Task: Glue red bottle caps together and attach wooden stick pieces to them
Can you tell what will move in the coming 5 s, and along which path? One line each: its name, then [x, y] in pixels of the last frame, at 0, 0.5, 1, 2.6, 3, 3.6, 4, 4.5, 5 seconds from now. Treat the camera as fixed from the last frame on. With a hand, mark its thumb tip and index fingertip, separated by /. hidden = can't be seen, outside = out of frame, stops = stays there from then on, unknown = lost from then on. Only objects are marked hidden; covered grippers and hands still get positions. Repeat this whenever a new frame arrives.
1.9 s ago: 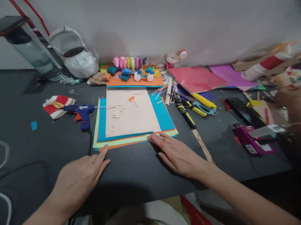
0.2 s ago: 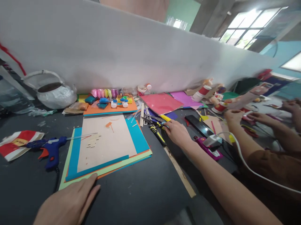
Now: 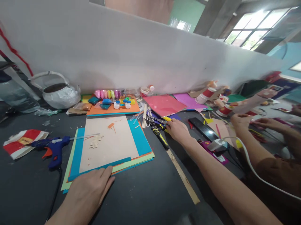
yellow and black utility knife: [167, 119] [167, 119] [167, 119] [166, 124] [160, 138] [152, 154] [151, 158] [150, 165] [161, 163]
yellow and black pliers: [158, 131] [159, 129] [172, 120] [146, 135] stops
small wooden stick piece: hidden hidden hidden hidden [99, 155] [95, 154] [92, 153] [89, 151] [89, 151]
left hand: [109, 176]/[111, 175] [113, 173]/[115, 169] [113, 170]/[116, 166] unknown
right hand: [166, 124]/[167, 127] [162, 138]/[164, 142] [175, 125]/[177, 130] [168, 126]/[170, 127] [164, 139]/[163, 145] [157, 156]/[155, 157] [155, 159]/[153, 158] [157, 164]/[154, 165] [168, 163]/[165, 163]

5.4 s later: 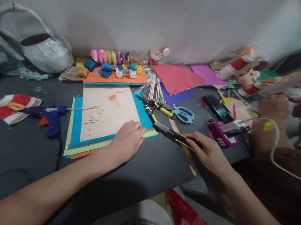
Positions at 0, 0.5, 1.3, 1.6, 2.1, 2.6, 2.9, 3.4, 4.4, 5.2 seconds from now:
yellow and black utility knife: [178, 137] [187, 137] [187, 144] [180, 143] [180, 140] [184, 141] [179, 138] [181, 136] stops
left hand: [144, 138]/[143, 136] [146, 136]/[145, 136] [147, 136]/[146, 137] [146, 134]/[147, 135] [148, 137]/[151, 135] [148, 137]/[151, 136] [146, 136]/[153, 133] [146, 137]/[152, 135] [147, 137]/[153, 134] [147, 137]/[154, 133]
right hand: [187, 140]/[182, 138] [196, 144]/[192, 139] [193, 149]/[190, 144] [190, 148]/[184, 144] [190, 144]/[186, 139] [195, 145]/[190, 140] [189, 140]/[182, 138] [189, 136]/[183, 136] [187, 136]/[181, 137] [184, 141]/[181, 132]

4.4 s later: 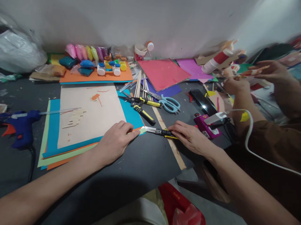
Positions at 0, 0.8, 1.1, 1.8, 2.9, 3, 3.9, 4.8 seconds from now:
yellow and black utility knife: [167, 133] [166, 131] [166, 130] [162, 153] [165, 150] [165, 149] [171, 139] [166, 133]
left hand: [133, 136]/[140, 132] [133, 137]/[140, 131] [133, 137]/[140, 131] [161, 144]/[157, 145] [153, 147]/[152, 148] [152, 148]/[151, 149] [135, 141]/[138, 136] [135, 142]/[138, 136]
right hand: [173, 131]/[168, 133] [170, 137]/[168, 128] [173, 134]/[169, 127] [163, 143]/[157, 141] [162, 146]/[160, 155] [162, 145]/[161, 156] [171, 133]/[166, 136] [168, 131]/[165, 132]

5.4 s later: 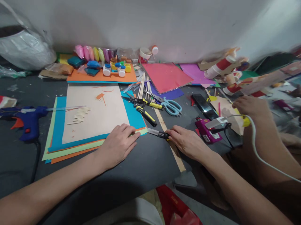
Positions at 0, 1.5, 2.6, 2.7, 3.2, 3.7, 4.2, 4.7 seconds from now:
yellow and black utility knife: [166, 136] [164, 137] [161, 137] [161, 137] [160, 138] [157, 138] [155, 138] [153, 138]
left hand: [136, 142]/[140, 135] [136, 142]/[139, 135] [131, 146]/[134, 137] [130, 146]/[133, 138] [130, 146]/[133, 138] [130, 147]/[133, 138] [124, 144]/[127, 135] [119, 147]/[123, 139]
right hand: [169, 136]/[167, 135] [168, 138]/[166, 138] [163, 138]/[163, 137] [163, 137]/[162, 136] [161, 138]/[161, 138] [159, 139]/[159, 138] [155, 142]/[156, 135] [153, 143]/[153, 135]

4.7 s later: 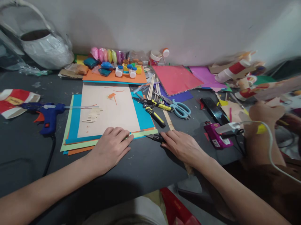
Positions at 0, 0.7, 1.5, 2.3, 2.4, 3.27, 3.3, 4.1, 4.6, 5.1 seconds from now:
yellow and black utility knife: [161, 139] [160, 140] [158, 141] [154, 142] [154, 142] [150, 143] [150, 143] [145, 144] [142, 144] [142, 144]
left hand: [129, 145]/[132, 138] [130, 145]/[134, 136] [130, 145]/[134, 136] [123, 148]/[127, 139] [123, 148]/[127, 139] [116, 149]/[120, 140] [114, 149]/[118, 140] [112, 149]/[116, 141] [109, 151]/[114, 141] [100, 152]/[105, 142]
right hand: [161, 143]/[161, 136] [162, 144]/[161, 136] [159, 146]/[157, 137] [155, 147]/[154, 138] [155, 146]/[154, 138] [151, 148]/[151, 139] [151, 148]/[151, 139] [146, 149]/[146, 140] stops

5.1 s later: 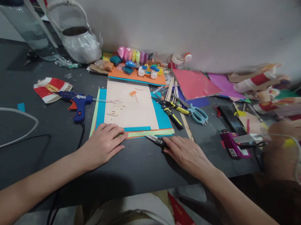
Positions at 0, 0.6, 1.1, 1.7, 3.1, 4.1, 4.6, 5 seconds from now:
yellow and black utility knife: [161, 143] [161, 144] [157, 143] [155, 143] [149, 143] [139, 143] [137, 141] [134, 143]
left hand: [124, 145]/[128, 136] [123, 144]/[127, 136] [123, 145]/[127, 137] [123, 144]/[127, 136] [113, 145]/[117, 138] [112, 145]/[117, 138] [102, 147]/[106, 139] [101, 146]/[105, 139]
right hand: [163, 148]/[163, 140] [164, 149]/[164, 140] [159, 147]/[159, 139] [157, 148]/[156, 141] [151, 150]/[151, 142] [142, 149]/[143, 143] [140, 148]/[141, 142] [137, 149]/[139, 143]

